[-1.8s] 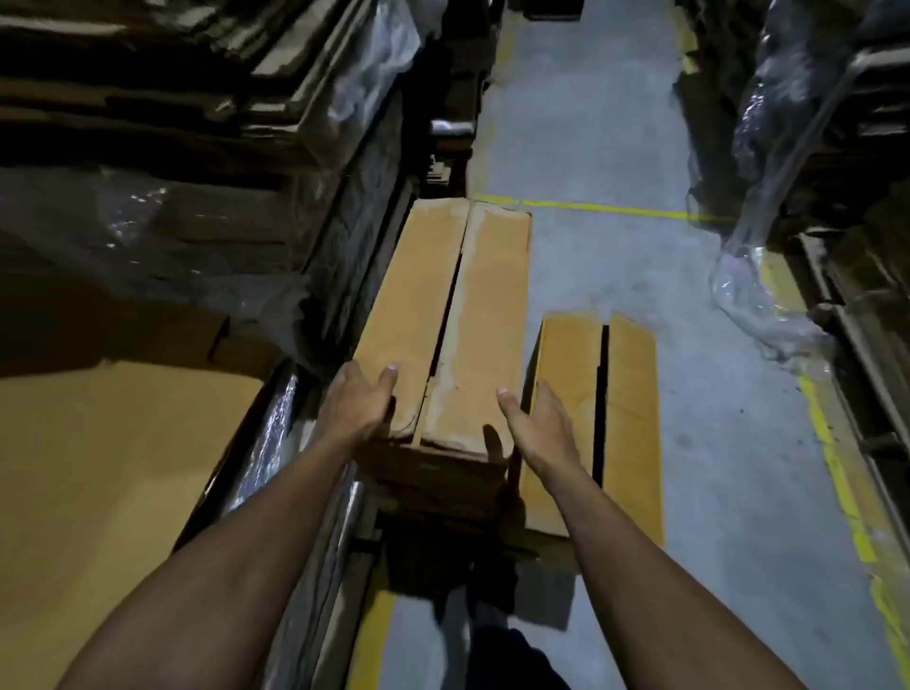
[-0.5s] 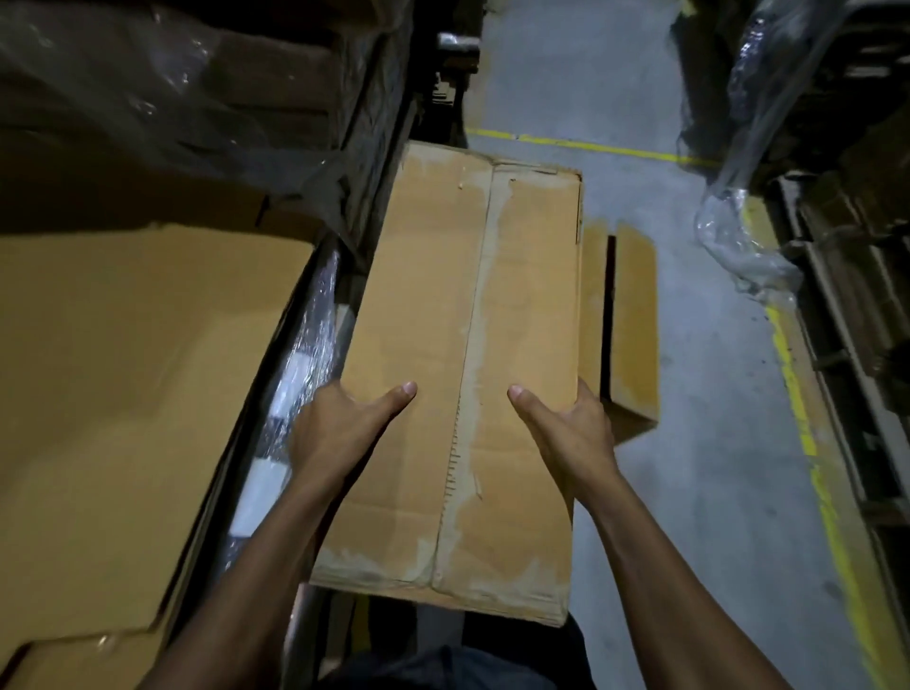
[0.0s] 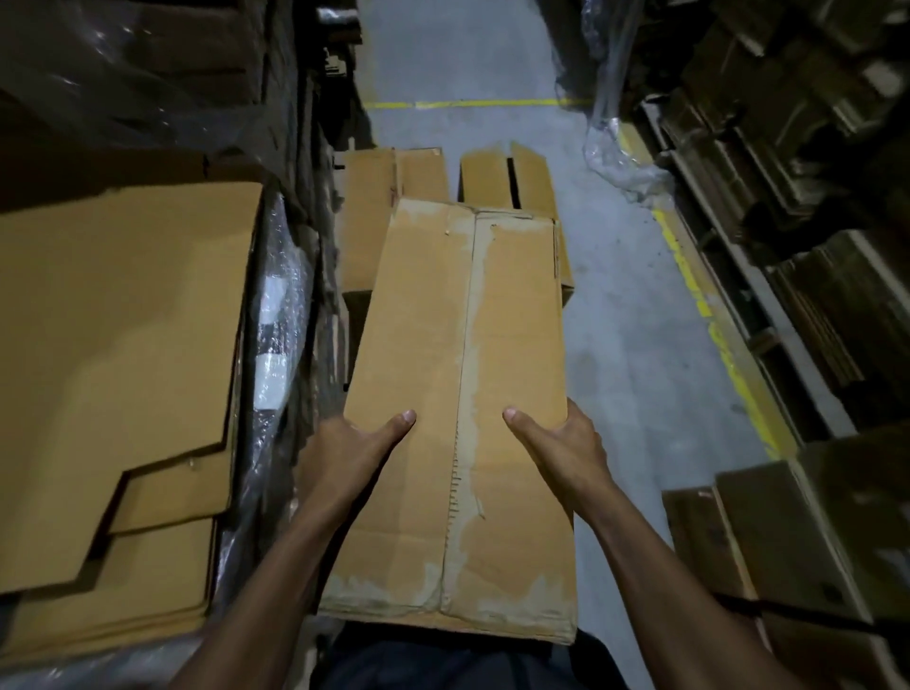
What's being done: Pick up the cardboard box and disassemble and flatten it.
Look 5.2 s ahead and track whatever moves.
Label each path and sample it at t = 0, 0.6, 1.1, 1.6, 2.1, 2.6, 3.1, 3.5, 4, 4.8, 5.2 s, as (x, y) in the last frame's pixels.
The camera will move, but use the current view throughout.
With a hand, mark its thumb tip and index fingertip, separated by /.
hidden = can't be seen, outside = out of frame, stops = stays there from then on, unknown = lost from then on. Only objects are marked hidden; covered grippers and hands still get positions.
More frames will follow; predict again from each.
brown boAt cardboard box with torn tape marks: (459, 420) (579, 583) (532, 573) (534, 564) (532, 580) (528, 590) (532, 663) outside outside outside outside
left hand: (412, 406)/(367, 458) (534, 575)/(496, 590) (494, 582)/(469, 586) (498, 564)/(472, 563) (483, 646)/(466, 602) (483, 666)/(464, 608) (502, 684)/(479, 623) outside/(486, 651) outside/(485, 668) outside/(480, 682) outside/(478, 631)
right hand: (509, 408)/(535, 396) (621, 593)/(631, 571) (559, 595)/(580, 580) (552, 581)/(576, 581) (533, 662)/(564, 639) outside/(555, 647) outside/(582, 684) outside outside/(607, 659) outside outside

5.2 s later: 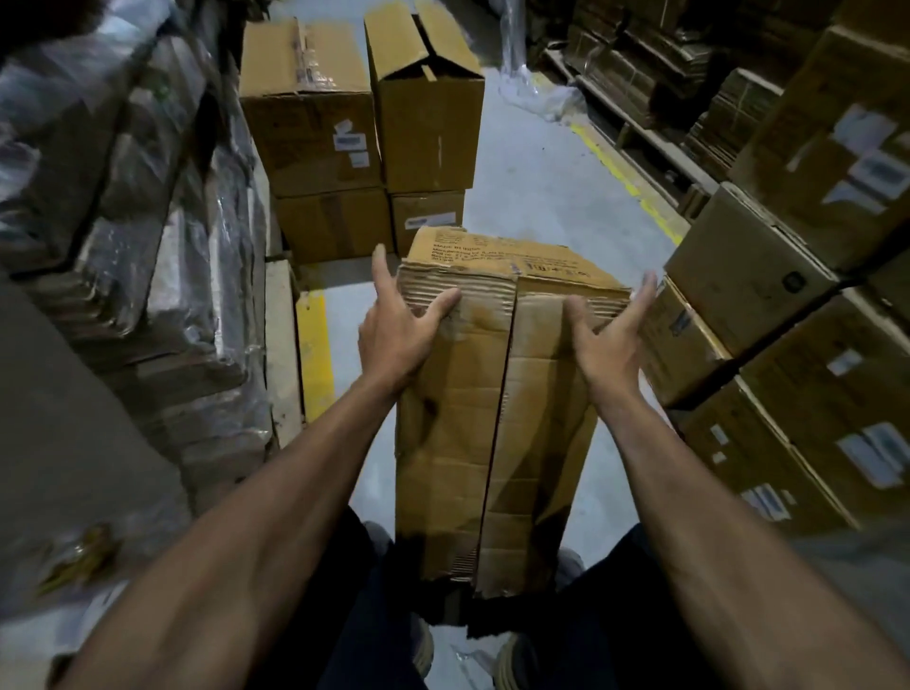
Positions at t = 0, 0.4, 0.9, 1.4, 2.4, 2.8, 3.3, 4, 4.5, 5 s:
brown boAt cardboard box with torn tape marks: (498, 413) (510, 389) (476, 382) (473, 390) (470, 394) (470, 389) (466, 392) (474, 397) (459, 389) (465, 394)
left hand: (457, 289)/(388, 248) (450, 412)/(423, 399) (426, 376)/(401, 393) (483, 411)/(473, 404) (408, 412)/(393, 417) (407, 410)/(396, 419) (410, 410)/(398, 417) (406, 412)/(396, 418) (452, 427)/(445, 427) (475, 438)/(457, 456)
right hand: (572, 295)/(644, 271) (530, 432)/(563, 428) (512, 386)/(541, 396) (511, 403)/(537, 407) (510, 400)/(537, 407) (477, 392)/(492, 363) (489, 391)/(505, 388) (532, 410)/(548, 419) (538, 406)/(547, 426) (535, 437)/(551, 443)

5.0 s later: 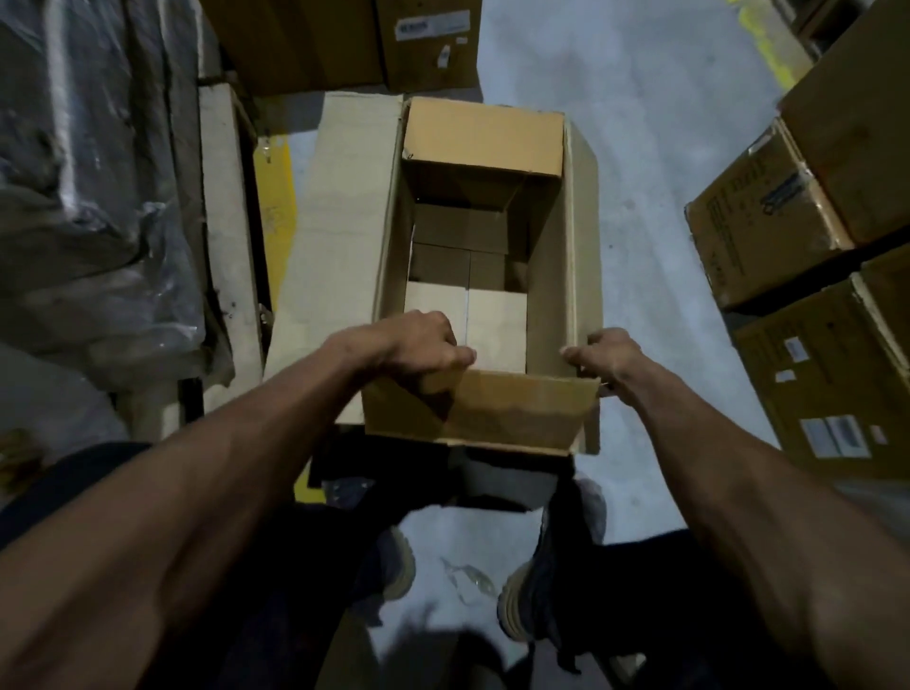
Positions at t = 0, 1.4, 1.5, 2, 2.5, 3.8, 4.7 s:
brown boAt cardboard box with torn tape marks: (466, 285) (463, 332) (468, 329) (466, 297) (472, 263) (464, 298) (503, 306)
left hand: (476, 350)/(449, 374) (443, 275)/(456, 304) (433, 230)/(456, 257) (464, 171)/(462, 175) (491, 138)/(478, 98) (378, 326)/(348, 283) (390, 285)/(377, 267)
right hand: (560, 346)/(580, 355) (549, 340)/(573, 328) (548, 299)/(576, 282) (547, 259)/(566, 246) (545, 263)/(566, 245) (550, 312)/(559, 299) (624, 329)/(634, 309)

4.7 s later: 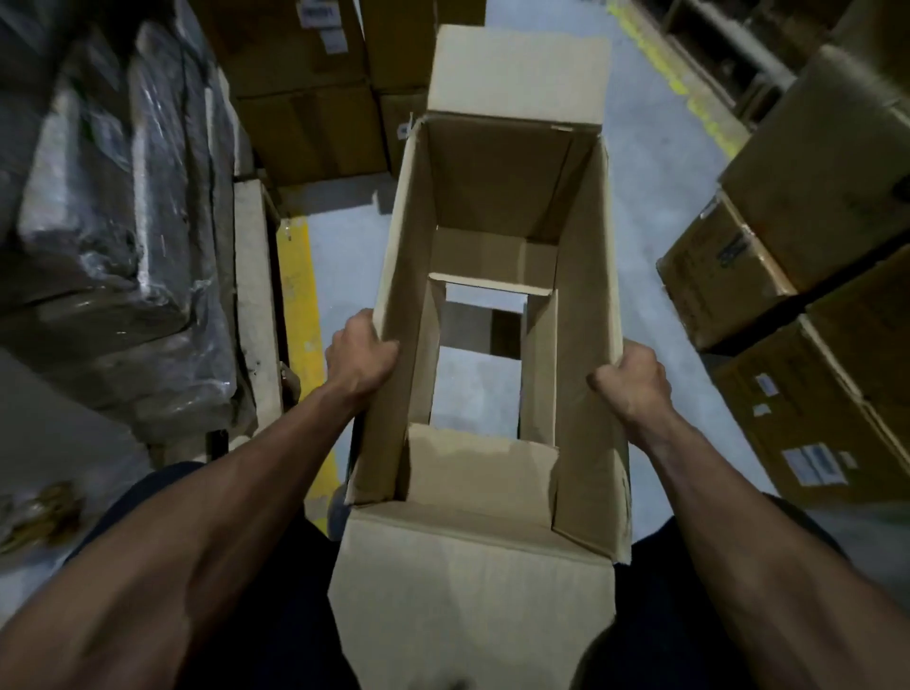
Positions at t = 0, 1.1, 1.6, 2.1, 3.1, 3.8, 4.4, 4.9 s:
brown boAt cardboard box with torn tape marks: (491, 356) (492, 341) (512, 318) (529, 301) (572, 289) (511, 318) (650, 367) (637, 319)
left hand: (395, 342)/(384, 328) (529, 474)/(508, 490) (523, 400)/(513, 373) (421, 315)/(369, 265) (440, 369)/(436, 331) (393, 367)/(374, 349) (608, 487)/(546, 400) (551, 452)/(534, 432)
right hand: (592, 370)/(600, 354) (641, 329)/(660, 302) (639, 334)/(650, 304) (636, 349)/(655, 323) (667, 328)/(684, 300) (632, 347)/(642, 304) (687, 334)/(722, 315) (628, 310)/(653, 293)

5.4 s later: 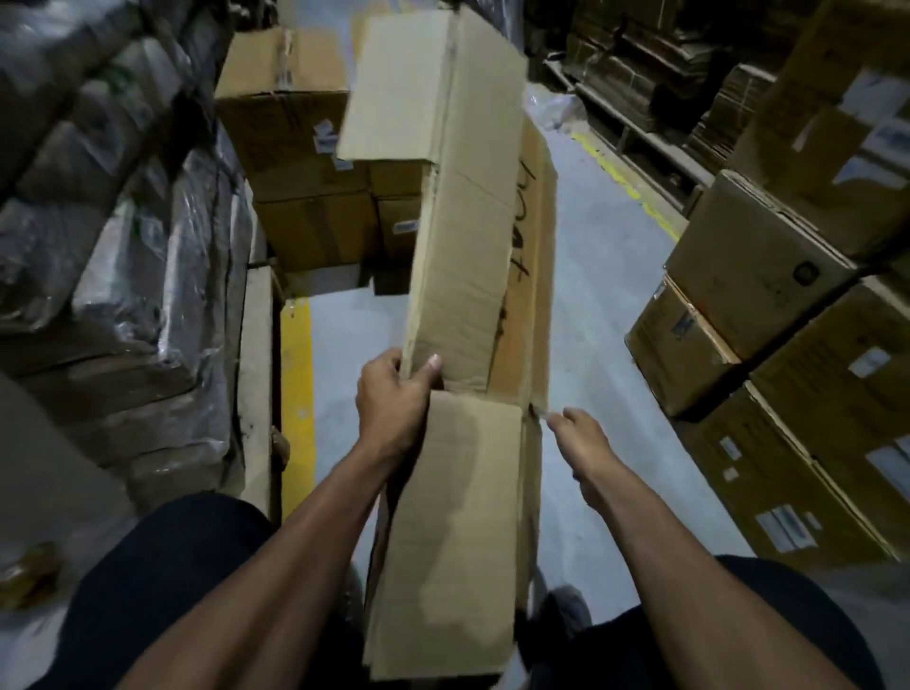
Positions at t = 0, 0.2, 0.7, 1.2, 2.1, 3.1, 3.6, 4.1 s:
brown boAt cardboard box with torn tape marks: (458, 341) (423, 305) (460, 354) (472, 150) outside outside outside outside
left hand: (439, 358)/(432, 375) (395, 303)/(393, 315) (364, 311)/(366, 339) (340, 177)/(364, 198) outside/(223, 134) (251, 116)/(230, 150) outside unknown
right hand: (553, 410)/(565, 408) (534, 446)/(548, 462) (560, 402)/(564, 390) (539, 261)/(537, 265) (610, 52)/(608, 98) (551, 109)/(551, 124) unknown

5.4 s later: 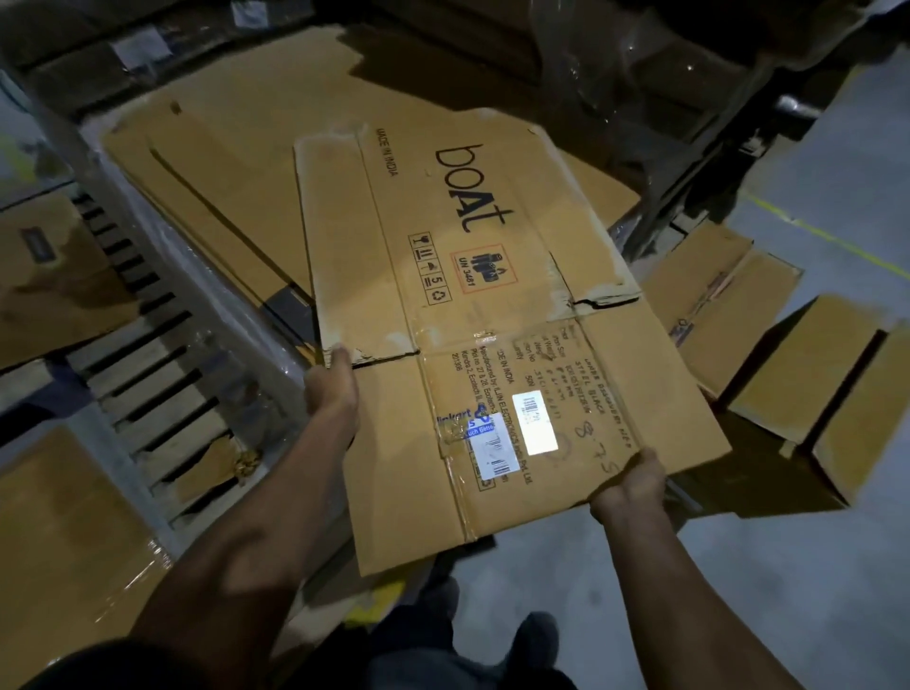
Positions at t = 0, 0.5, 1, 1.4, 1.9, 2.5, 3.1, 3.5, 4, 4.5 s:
brown boAt cardboard box with torn tape marks: (491, 327) (523, 283) (439, 170) (432, 156) (417, 131) (447, 131) hidden hidden hidden hidden
yellowish cardboard box with loose flaps: (810, 405) (810, 405) (810, 405) (810, 405) (810, 405) (810, 405) (810, 405) (803, 403) (793, 406) (802, 444)
left hand: (335, 342)/(347, 369) (365, 318)/(388, 340) (330, 228)/(308, 233) (420, 232)/(377, 230) (465, 255)/(437, 223) (607, 227)/(590, 230) (799, 350)/(774, 341) (804, 378)/(769, 365) (798, 389)/(757, 381) (807, 415)/(764, 403)

